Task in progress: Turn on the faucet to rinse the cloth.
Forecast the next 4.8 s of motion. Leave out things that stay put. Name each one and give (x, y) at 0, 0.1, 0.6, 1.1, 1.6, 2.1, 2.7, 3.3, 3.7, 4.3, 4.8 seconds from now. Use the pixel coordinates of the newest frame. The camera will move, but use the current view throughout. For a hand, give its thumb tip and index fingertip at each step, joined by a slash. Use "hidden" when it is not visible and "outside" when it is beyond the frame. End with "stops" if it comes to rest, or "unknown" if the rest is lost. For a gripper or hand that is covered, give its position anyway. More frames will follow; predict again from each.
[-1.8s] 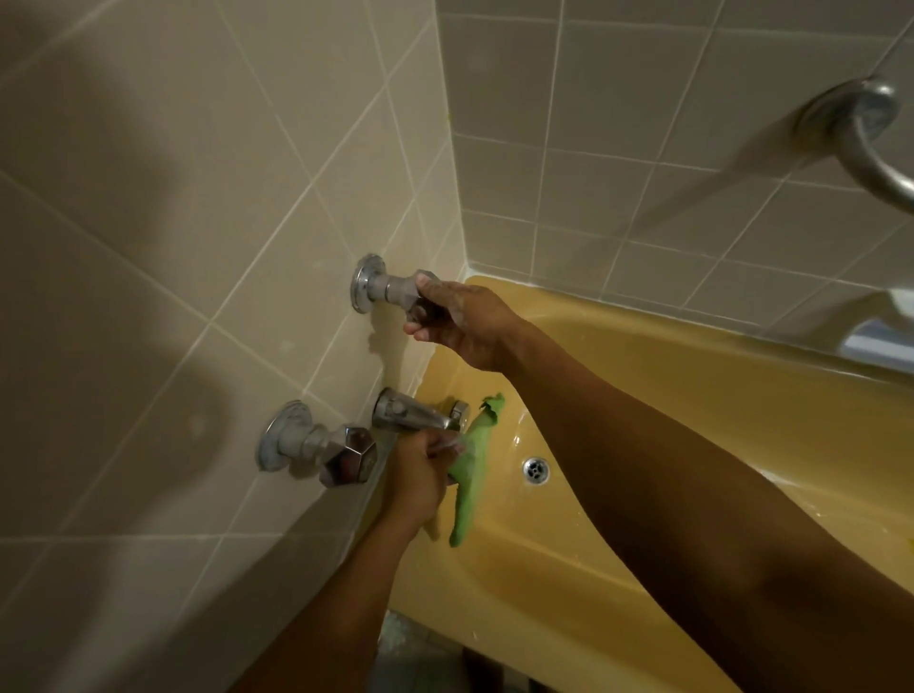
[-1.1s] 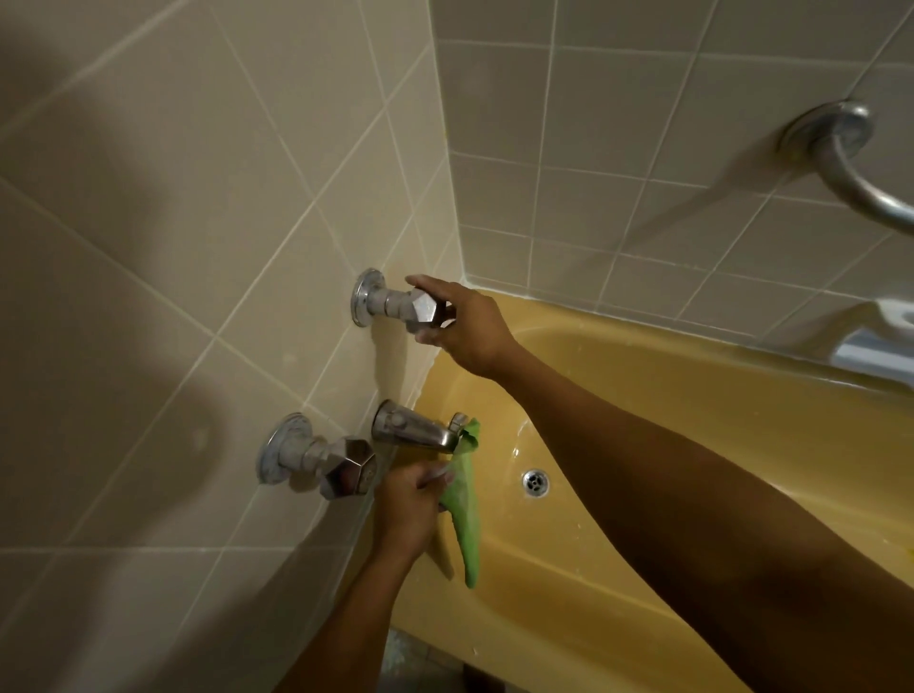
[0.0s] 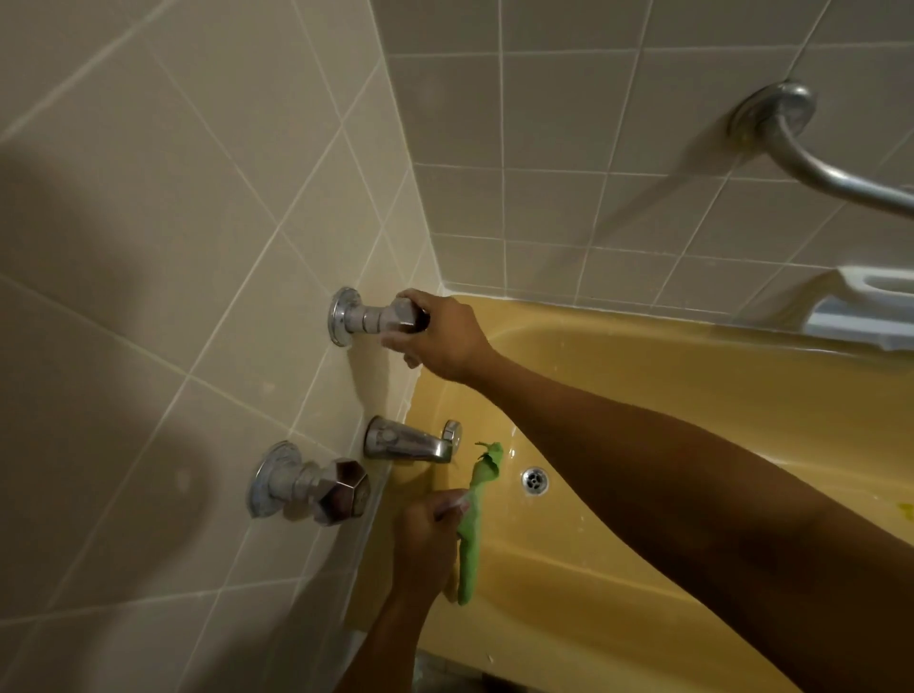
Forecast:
green cloth: (471, 520) (471, 517) (473, 523) (466, 523) (485, 494) (462, 489) (485, 497) (487, 463) (497, 496) (488, 480) (494, 473)
left hand: (461, 501)/(475, 501) (459, 497)/(471, 497) (458, 506)/(469, 507) (456, 504)/(463, 497) (465, 484)/(469, 474) (450, 482)/(454, 473) (483, 452)/(484, 466) (474, 451)/(477, 453) (479, 476)/(494, 459) (479, 472)/(480, 471) (464, 467)/(467, 458)
right hand: (386, 338)/(398, 306) (391, 346)/(397, 294) (380, 305)/(387, 321) (383, 318)/(398, 308) (486, 459)/(488, 464) (461, 471)/(454, 471) (485, 477)/(480, 481) (491, 474)/(487, 478) (497, 478)/(490, 477) (502, 464)/(496, 464) (509, 455)/(502, 459)

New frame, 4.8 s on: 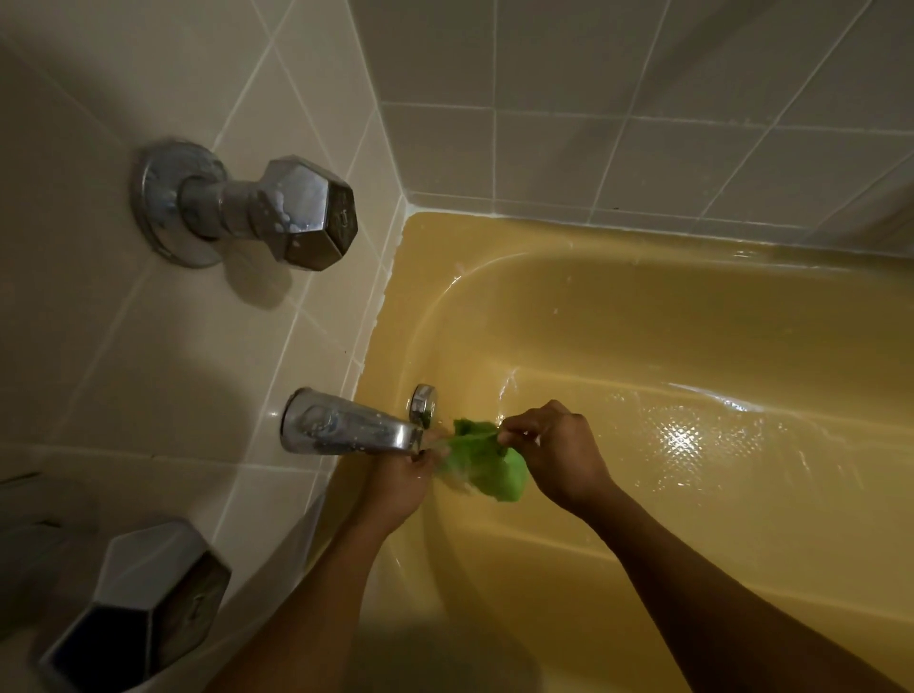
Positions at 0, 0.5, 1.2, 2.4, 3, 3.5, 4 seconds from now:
green cloth: (484, 460) (445, 477) (450, 491) (498, 454) (526, 452) (546, 438) (568, 427)
left hand: (441, 452)/(445, 439) (425, 453)/(432, 444) (424, 448)/(433, 442) (465, 451)/(461, 446) (489, 456)/(488, 454) (474, 444)/(459, 449) (477, 447)/(461, 445)
right hand: (505, 435)/(496, 440) (456, 452)/(449, 448) (441, 453)/(428, 449) (543, 419)/(534, 416) (576, 417)/(567, 410) (614, 391)/(604, 382) (676, 372)/(662, 358)

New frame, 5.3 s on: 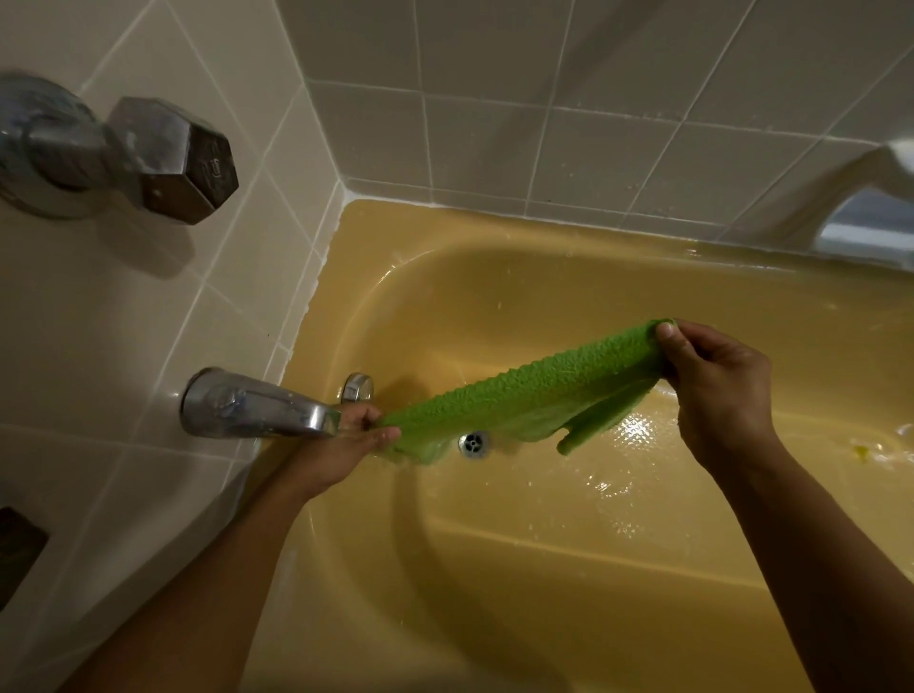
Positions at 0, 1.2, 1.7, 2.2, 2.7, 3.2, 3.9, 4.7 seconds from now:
green cloth: (528, 396) (566, 396) (511, 418) (367, 464) (328, 476) (340, 478) (415, 425) (427, 424)
left hand: (394, 435)/(381, 434) (396, 418)/(385, 429) (369, 435)/(381, 432) (312, 450)/(319, 444) (272, 475)/(279, 462) (284, 459)/(284, 442) (269, 440)/(276, 435) (357, 442)/(356, 432)
right hand: (666, 327)/(656, 318) (754, 321)/(741, 309) (647, 361)/(647, 354) (393, 433)/(387, 426) (346, 423)/(340, 422) (354, 410)/(347, 417) (543, 339)/(538, 336) (497, 380)/(495, 376)

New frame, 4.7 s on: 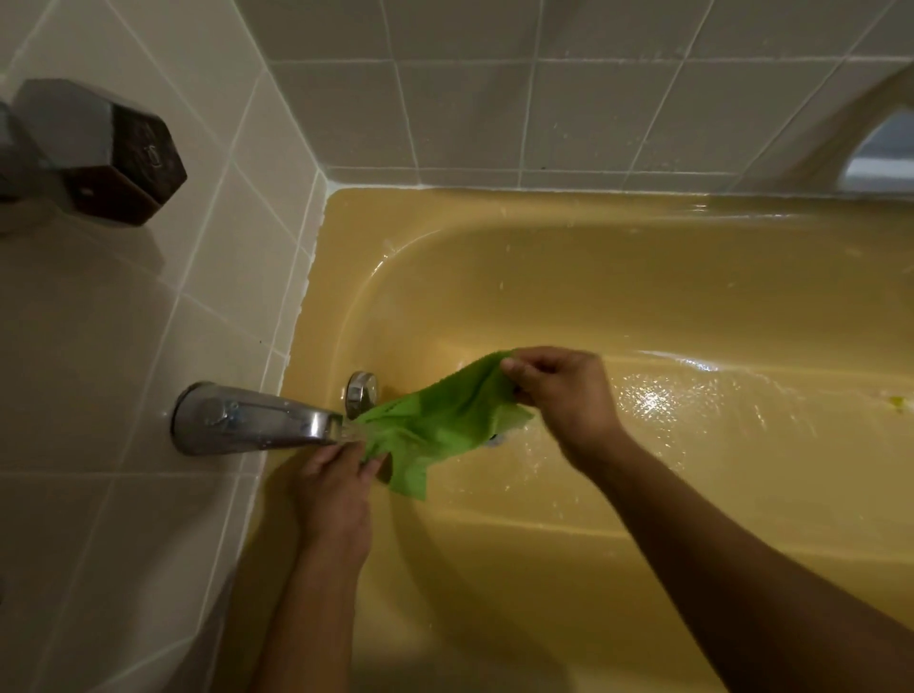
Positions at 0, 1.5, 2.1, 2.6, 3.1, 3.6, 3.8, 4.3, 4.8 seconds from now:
green cloth: (436, 419) (409, 453) (413, 415) (398, 429) (403, 416) (418, 396) (414, 407) (342, 480) (326, 481)
left hand: (364, 445)/(363, 435) (384, 446)/(387, 425) (396, 471)/(389, 458) (380, 482)/(371, 449) (369, 459)/(360, 430) (378, 455)/(362, 438) (351, 451)/(341, 460) (284, 487)/(274, 478) (256, 491)/(244, 491)
right hand: (506, 366)/(503, 361) (407, 424)/(393, 426) (428, 360)/(411, 360) (443, 365)/(430, 360) (432, 346)/(419, 339) (454, 331)/(439, 322) (457, 338)/(445, 333) (374, 422)/(366, 412) (362, 388)/(359, 399)

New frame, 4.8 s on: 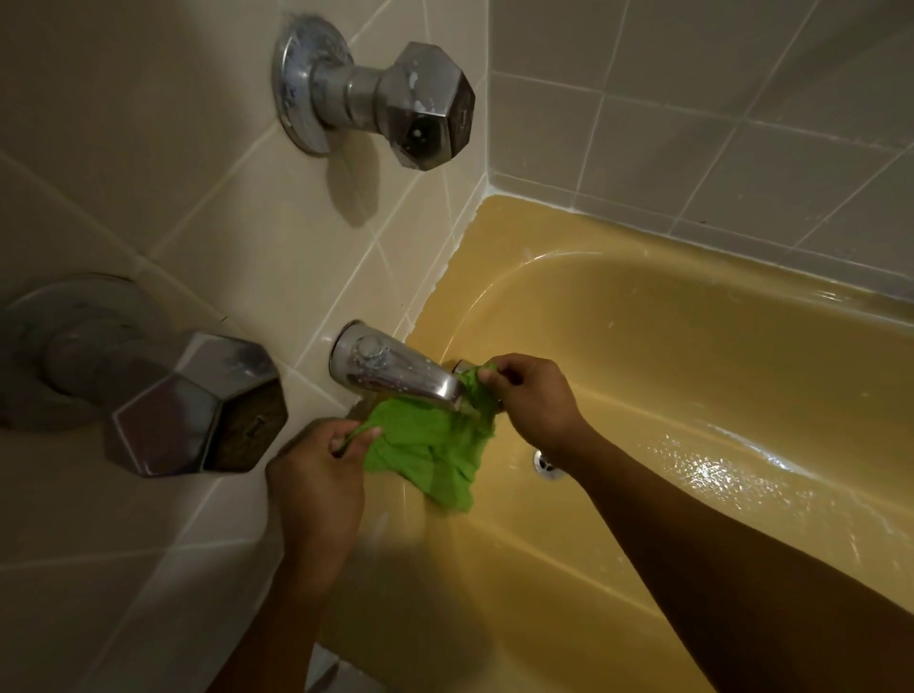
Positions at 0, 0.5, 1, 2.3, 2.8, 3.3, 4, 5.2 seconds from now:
green cloth: (431, 443) (483, 422) (471, 438) (496, 470) (646, 627) hidden outside outside
left hand: (373, 429)/(362, 426) (409, 413)/(403, 403) (456, 412)/(454, 400) (469, 432)/(468, 418) (615, 463)/(639, 418) outside unknown
right hand: (484, 371)/(479, 380) (557, 373)/(544, 368) (469, 408)/(468, 397) (509, 431)/(503, 423) (606, 551)/(598, 381) unknown

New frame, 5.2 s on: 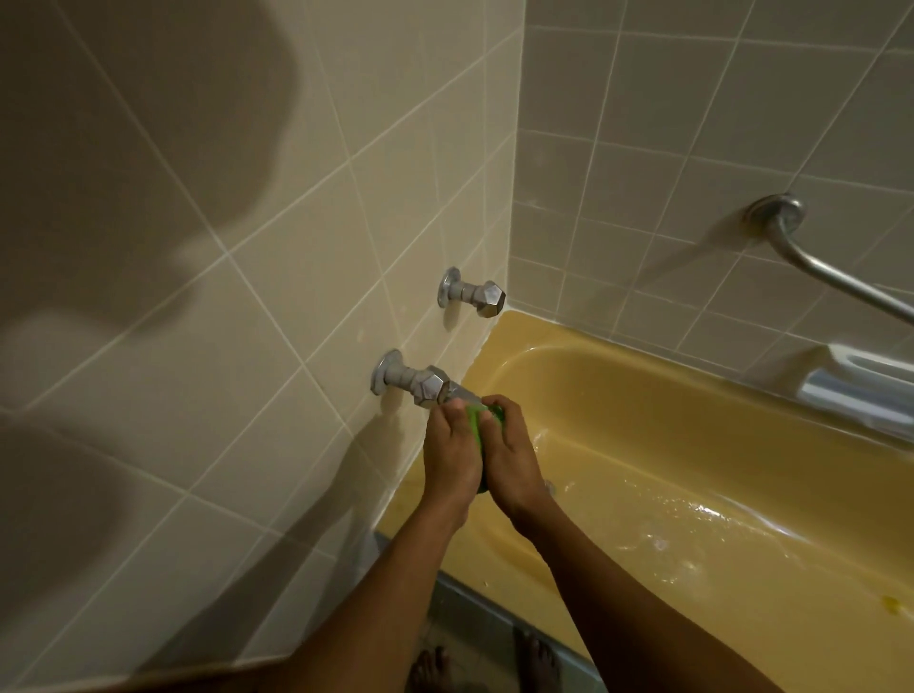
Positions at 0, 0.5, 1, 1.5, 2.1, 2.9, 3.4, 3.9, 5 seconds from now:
green cloth: (477, 430) (458, 424) (472, 419) (495, 423) (473, 438) (524, 447) (495, 446) stops
left hand: (454, 396)/(470, 398) (435, 397)/(459, 409) (448, 392)/(472, 414) (475, 372)/(491, 383) (448, 415)/(473, 437) (492, 447)/(489, 445) (490, 438)/(492, 429) (500, 435)/(494, 424) (481, 434)/(485, 430)
right hand: (484, 406)/(477, 396) (466, 409)/(444, 408) (482, 410)/(459, 421) (498, 385)/(486, 392) (484, 429)/(476, 456) (560, 425)/(567, 413) (501, 444)/(500, 441) (515, 435)/(506, 428) (515, 439)/(508, 439)

